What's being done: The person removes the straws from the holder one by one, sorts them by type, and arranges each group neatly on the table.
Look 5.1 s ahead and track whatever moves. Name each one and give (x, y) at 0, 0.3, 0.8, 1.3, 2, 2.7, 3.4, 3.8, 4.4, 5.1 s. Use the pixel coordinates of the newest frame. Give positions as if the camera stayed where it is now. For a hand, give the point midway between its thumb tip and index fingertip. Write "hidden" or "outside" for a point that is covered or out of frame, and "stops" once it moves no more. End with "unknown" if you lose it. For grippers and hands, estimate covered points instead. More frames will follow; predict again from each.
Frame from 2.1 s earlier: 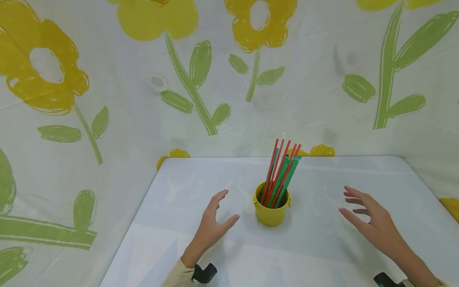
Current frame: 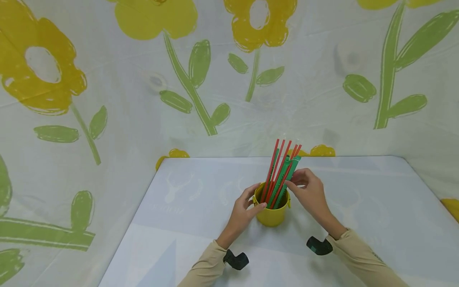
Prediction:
green wrapped straw: (285, 188) (284, 187) (287, 184) (291, 176) (304, 161) (310, 166) (306, 183) (304, 189) (300, 199) (298, 205)
right hand: (288, 179) (288, 178) (291, 173) (296, 164) (312, 146) (315, 147) (309, 160) (305, 165) (300, 173) (297, 179)

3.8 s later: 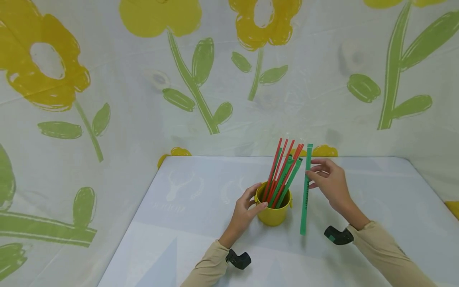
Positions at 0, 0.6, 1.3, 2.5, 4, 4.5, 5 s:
green wrapped straw: (306, 189) (303, 198) (300, 205) (298, 211) stops
right hand: (307, 165) (302, 173) (299, 179) (296, 189) (301, 183) (303, 175) (301, 172)

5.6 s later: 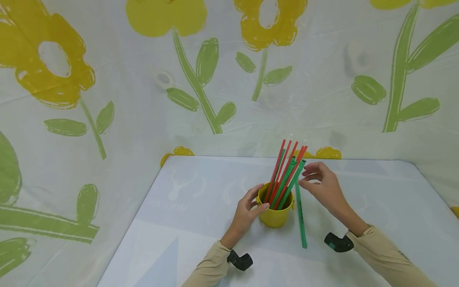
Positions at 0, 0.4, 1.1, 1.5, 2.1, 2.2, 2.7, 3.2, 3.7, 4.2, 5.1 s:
green wrapped straw: (288, 191) (288, 191) (289, 191) (291, 189) (300, 179) (302, 176) (313, 169) (321, 164) (326, 168) (325, 178) (321, 195)
right hand: (301, 174) (297, 176) (296, 176) (300, 174) (310, 164) (312, 162) (322, 157) (333, 151) (338, 151) (334, 157) (323, 168)

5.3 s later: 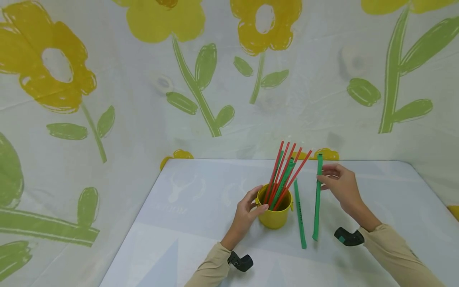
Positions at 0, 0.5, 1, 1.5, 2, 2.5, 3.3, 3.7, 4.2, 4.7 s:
green wrapped straw: (318, 198) (315, 205) (311, 207) (312, 211) (309, 212) stops
right hand: (319, 171) (316, 179) (312, 182) (309, 187) (308, 190) (308, 192) (309, 187) (308, 182) (307, 177) (302, 172)

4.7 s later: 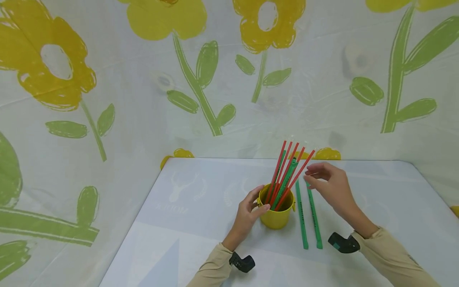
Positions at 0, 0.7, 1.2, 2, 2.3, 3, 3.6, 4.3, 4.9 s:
green wrapped straw: (283, 189) (283, 189) (283, 189) (274, 189) (276, 187) (284, 176) (300, 169) (319, 172) (328, 179)
right hand: (304, 171) (292, 172) (288, 171) (275, 175) (277, 174) (289, 159) (306, 147) (321, 148) (329, 153)

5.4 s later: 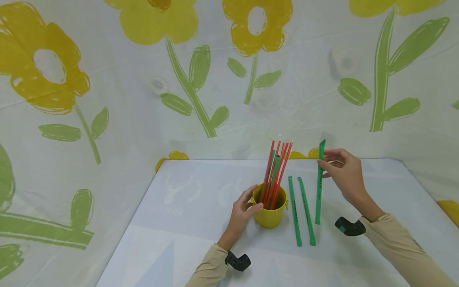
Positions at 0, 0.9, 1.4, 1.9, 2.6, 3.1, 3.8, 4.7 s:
green wrapped straw: (320, 182) (321, 192) (321, 197) (321, 203) (318, 210) stops
right hand: (320, 156) (321, 166) (319, 171) (318, 180) (315, 191) (315, 191) (317, 183) (304, 168)

